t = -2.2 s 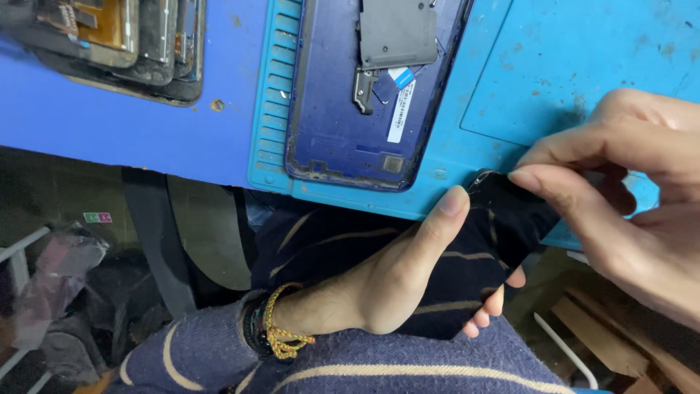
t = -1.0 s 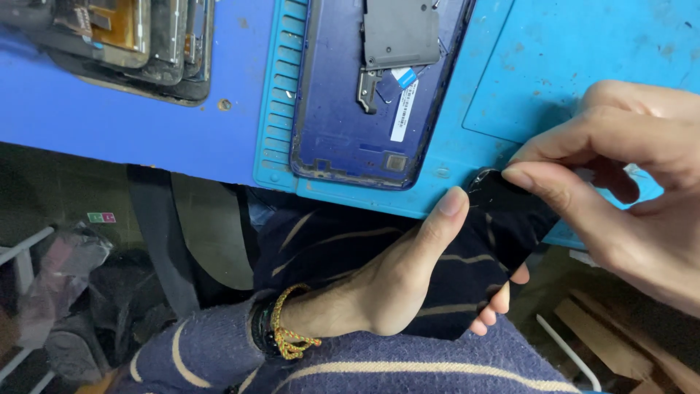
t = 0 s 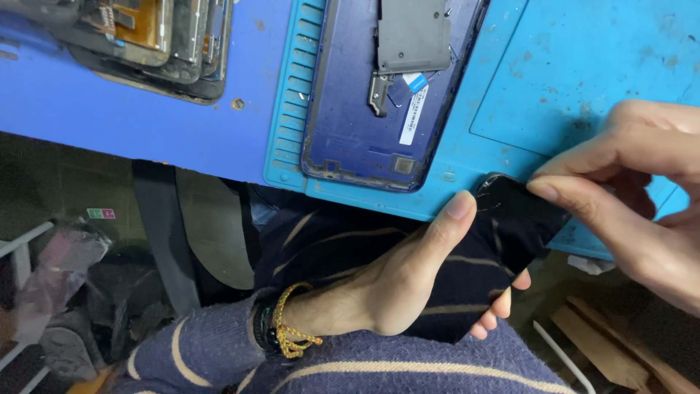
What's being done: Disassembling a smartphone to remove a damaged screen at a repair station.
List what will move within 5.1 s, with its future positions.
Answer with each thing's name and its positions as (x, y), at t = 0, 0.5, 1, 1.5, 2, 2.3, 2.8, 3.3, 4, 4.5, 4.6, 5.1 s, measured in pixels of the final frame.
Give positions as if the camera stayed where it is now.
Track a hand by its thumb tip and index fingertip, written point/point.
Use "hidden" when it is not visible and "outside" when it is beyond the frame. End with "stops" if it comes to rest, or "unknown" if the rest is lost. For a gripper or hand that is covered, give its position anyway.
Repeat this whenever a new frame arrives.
right hand: (541, 186)/(543, 181) (555, 176)/(553, 172) (548, 179)/(550, 177) (543, 182)/(543, 179) (513, 167)/(519, 166) (530, 180)/(532, 177) (584, 168)/(590, 178) (539, 180)/(545, 173) (505, 170)/(510, 162) (503, 168)/(508, 163) (503, 167)/(505, 161) (513, 163)/(515, 152)

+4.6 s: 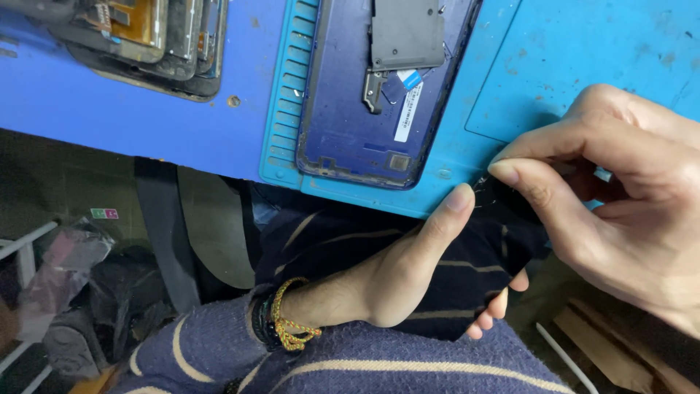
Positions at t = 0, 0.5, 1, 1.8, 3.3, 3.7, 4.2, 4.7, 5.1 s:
black smartphone with cracked screen: (472, 258) (475, 254) (485, 254) (661, 377) outside outside outside outside outside
silver double-edge razor blade: hidden hidden (628, 184) (697, 87) stops
left hand: (453, 181)/(513, 286) (457, 177)/(508, 287) (472, 182)/(521, 287) unknown
right hand: (504, 164)/(506, 158) (514, 160)/(516, 149) (610, 149)/(637, 117) outside/(677, 278) unknown

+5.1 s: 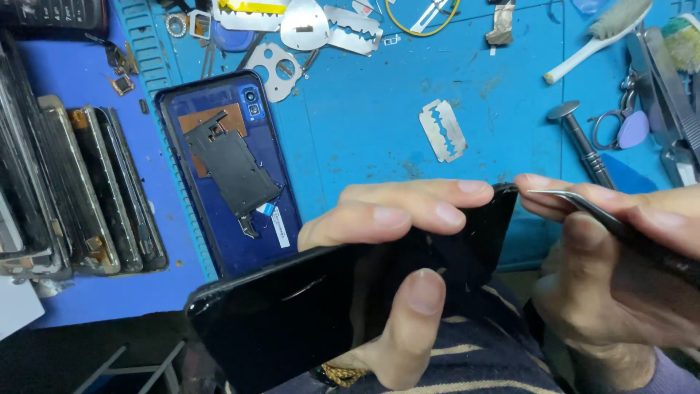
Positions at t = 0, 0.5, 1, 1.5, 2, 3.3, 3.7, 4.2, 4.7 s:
black smartphone with cracked screen: (366, 287) (364, 295) (373, 292) (373, 285) (366, 267) (397, 274) (438, 237) (416, 256) (396, 295)
black curved-tip tweezers: (634, 236) (622, 251) (627, 258) (637, 232) (642, 230) (586, 186) (555, 161) (551, 167) (611, 260)
left hand: (432, 275)/(398, 239) (440, 280)/(400, 235) (461, 274)/(408, 240) (465, 269)/(406, 258) (437, 252)/(390, 236) (464, 254)/(437, 237) (460, 255)/(438, 240) (441, 235)/(418, 207) (465, 247)/(451, 249)
right hand: (570, 202)/(546, 195) (560, 196)/(539, 183) (553, 198)/(537, 179) (576, 197)/(586, 192) (591, 207)/(623, 191) (554, 180)/(572, 172) (538, 169)/(529, 157) (529, 175)/(521, 160) (537, 181)/(589, 192)

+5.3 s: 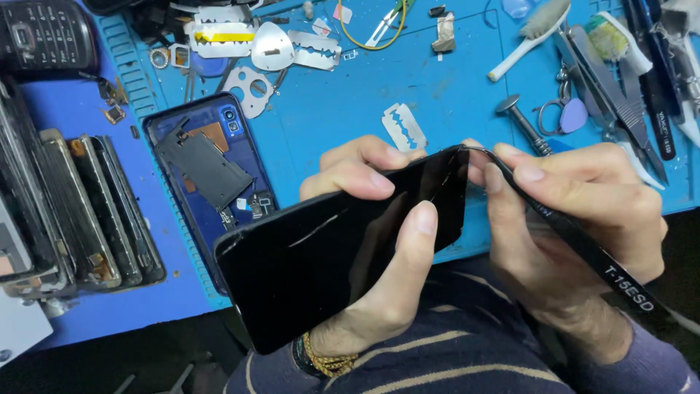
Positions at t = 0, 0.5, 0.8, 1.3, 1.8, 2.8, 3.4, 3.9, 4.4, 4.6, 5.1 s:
black smartphone with cracked screen: (350, 243) (345, 226) (346, 222) (344, 210) (352, 212) (315, 335) (280, 336) (283, 277) (319, 233) (321, 225) (306, 222)
black curved-tip tweezers: (580, 241) (601, 194) (600, 184) (588, 208) (584, 195) (446, 131) (411, 237) (542, 173) (567, 171) (545, 181) (530, 196)
left hand: (430, 219)/(381, 198) (413, 210)/(360, 178) (410, 207)/(353, 176) (391, 201)/(350, 169) (387, 202)/(357, 170) (347, 355)/(346, 282) (303, 348)/(304, 296) (319, 262)/(286, 223) (343, 223)/(318, 183) (349, 214)/(321, 176) (344, 208)/(313, 175)
right hand: (492, 165)/(544, 162) (520, 162)/(547, 165) (524, 151)/(575, 152) (499, 150)/(519, 144) (520, 167)/(531, 171) (366, 131)/(400, 128) (351, 202)/(352, 192) (457, 171)/(473, 142) (535, 180)/(556, 159) (513, 189)/(541, 156) (480, 178)/(481, 168)

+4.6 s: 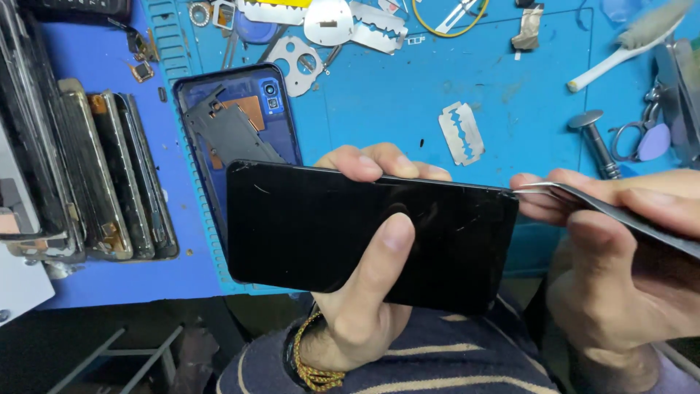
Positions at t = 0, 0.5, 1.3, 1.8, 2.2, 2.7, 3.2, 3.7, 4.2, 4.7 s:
black smartphone with cracked screen: (370, 236) (353, 231) (350, 234) (350, 237) (349, 257) (354, 245) (356, 252) (350, 243) stops
black curved-tip tweezers: (634, 223) (608, 234) (609, 237) (605, 244) (606, 248) (619, 231) (624, 227) (615, 226) (611, 231) (615, 235)
left hand: (405, 229)/(377, 179) (401, 222)/(368, 177) (403, 224)/(374, 189) (411, 226)/(376, 192) (422, 242)/(377, 214) (420, 236)/(382, 201) (424, 244)/(383, 210) (414, 235)/(371, 198) (411, 228)/(373, 191) (415, 236)/(379, 199)
right hand: (594, 226)/(632, 191) (552, 204)/(546, 189) (567, 208)/(558, 196) (563, 224)/(572, 208) (560, 224)/(568, 214) (582, 218)/(606, 214) (596, 229)/(617, 209) (605, 219)/(607, 197) (562, 203)/(570, 196) (568, 212)/(570, 205)

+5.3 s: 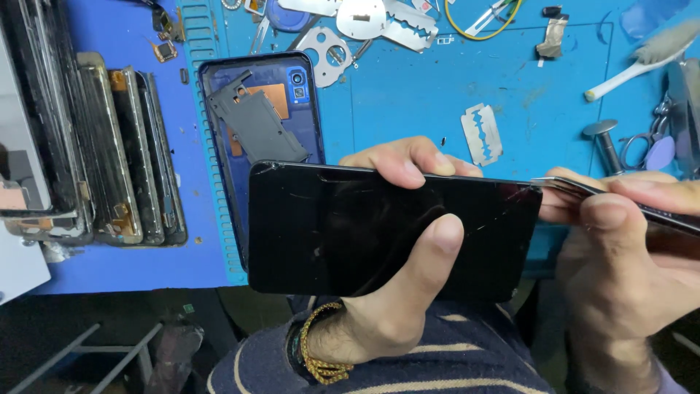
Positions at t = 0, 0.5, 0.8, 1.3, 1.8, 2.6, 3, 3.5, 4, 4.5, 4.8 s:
black smartphone with cracked screen: (392, 232) (389, 233) (395, 237) (396, 240) (400, 239) (416, 263) (406, 253) (424, 316) (416, 258) (416, 238) (412, 250)
black curved-tip tweezers: (640, 212) (649, 196) (646, 199) (649, 208) (681, 214) (678, 214) (675, 185) (674, 178) (682, 180) (672, 225) (679, 204)
left hand: (458, 225)/(422, 189) (456, 228)/(413, 188) (468, 236)/(427, 194) (473, 238)/(431, 197) (471, 235)/(437, 196) (503, 258)/(468, 214) (490, 251)/(455, 210) (519, 281)/(483, 284) (487, 254)/(458, 218) (465, 235)/(441, 186) (461, 245)/(435, 204)
right hand: (612, 208)/(628, 209) (662, 214)/(655, 192) (636, 209)/(651, 197) (628, 207)/(655, 198) (619, 191)/(655, 205) (617, 195)/(649, 202) (625, 174)/(649, 169) (651, 178)/(632, 185) (658, 182)/(639, 188) (651, 228)/(648, 211) (659, 216)/(647, 219)

